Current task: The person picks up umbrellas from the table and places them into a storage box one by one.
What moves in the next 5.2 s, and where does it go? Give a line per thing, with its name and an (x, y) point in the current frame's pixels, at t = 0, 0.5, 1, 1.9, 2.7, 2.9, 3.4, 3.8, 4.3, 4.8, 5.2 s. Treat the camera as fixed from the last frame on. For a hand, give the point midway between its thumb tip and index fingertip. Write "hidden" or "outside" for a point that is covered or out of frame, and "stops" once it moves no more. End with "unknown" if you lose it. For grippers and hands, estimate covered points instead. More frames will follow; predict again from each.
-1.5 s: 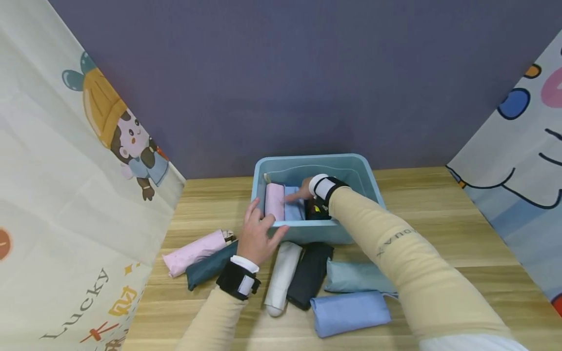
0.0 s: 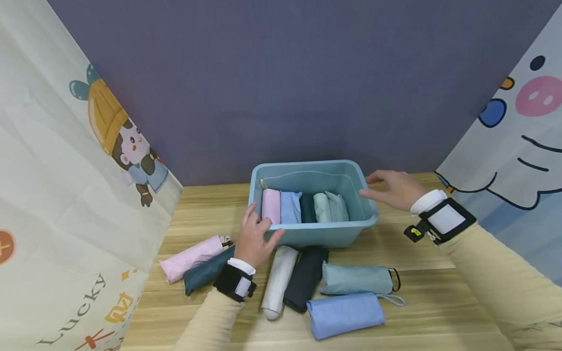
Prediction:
gray-green folded umbrella: (357, 279) (357, 279) (357, 279) (355, 278) (355, 278) (355, 278) (356, 278) (358, 271) (358, 261) (360, 259) (360, 250)
right hand: (367, 188) (386, 210) (370, 255) (347, 276) (346, 279) (346, 279) (347, 278) (349, 272) (348, 264) (351, 262) (351, 251)

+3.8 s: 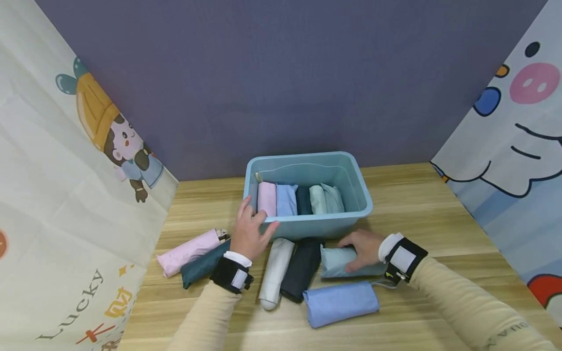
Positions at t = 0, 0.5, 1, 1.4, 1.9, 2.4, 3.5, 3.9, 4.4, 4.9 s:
gray-green folded umbrella: (353, 262) (353, 253) (355, 251) (355, 242) (348, 209) (330, 169) (307, 164) (305, 175) (305, 185) (303, 194)
right hand: (345, 263) (343, 255) (346, 254) (346, 244) (341, 207) (326, 162) (309, 154) (306, 165) (308, 175) (306, 187)

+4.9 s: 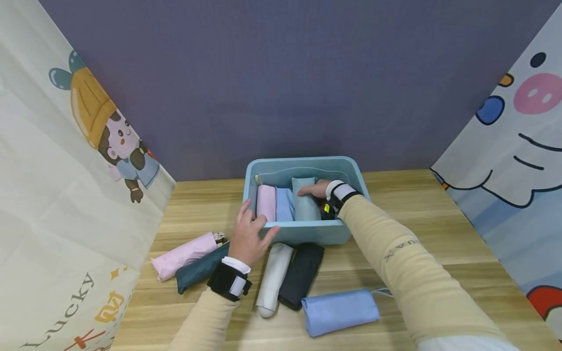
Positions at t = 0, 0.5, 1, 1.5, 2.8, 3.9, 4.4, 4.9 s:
right hand: (308, 193) (306, 199) (308, 202) (308, 205) (313, 191) (340, 164) (354, 190) (357, 216)

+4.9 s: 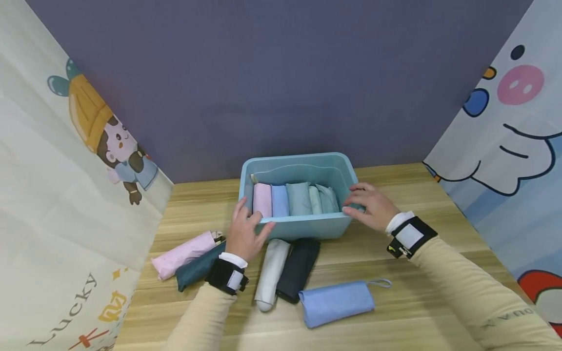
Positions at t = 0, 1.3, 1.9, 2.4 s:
left hand: (268, 226) (267, 221) (295, 217) unknown

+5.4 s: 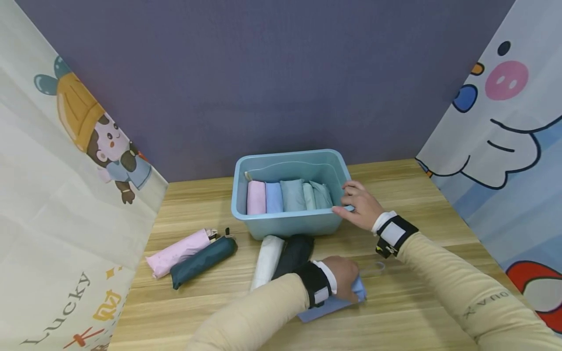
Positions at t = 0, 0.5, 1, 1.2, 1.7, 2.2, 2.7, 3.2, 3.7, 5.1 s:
periwinkle blue folded umbrella with wrist loop: (333, 301) (332, 294) (325, 271) (321, 249) (318, 185) (314, 164) (318, 179) (318, 183) (318, 189) (320, 193)
left hand: (356, 295) (352, 282) (340, 251) (335, 228) (320, 159) (314, 136) (321, 151) (321, 158) (320, 169) (316, 182)

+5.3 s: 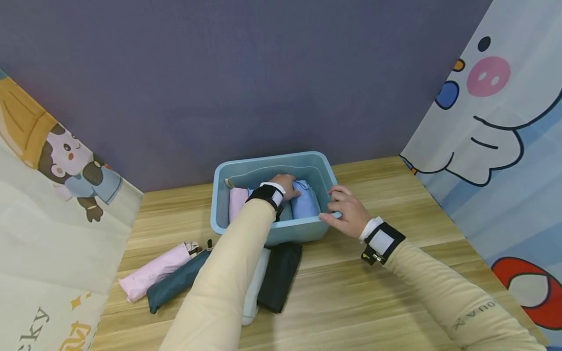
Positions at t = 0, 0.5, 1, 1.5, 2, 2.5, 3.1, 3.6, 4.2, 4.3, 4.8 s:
left hand: (300, 186) (300, 185) (299, 175) (293, 184) (291, 223) (295, 257) stops

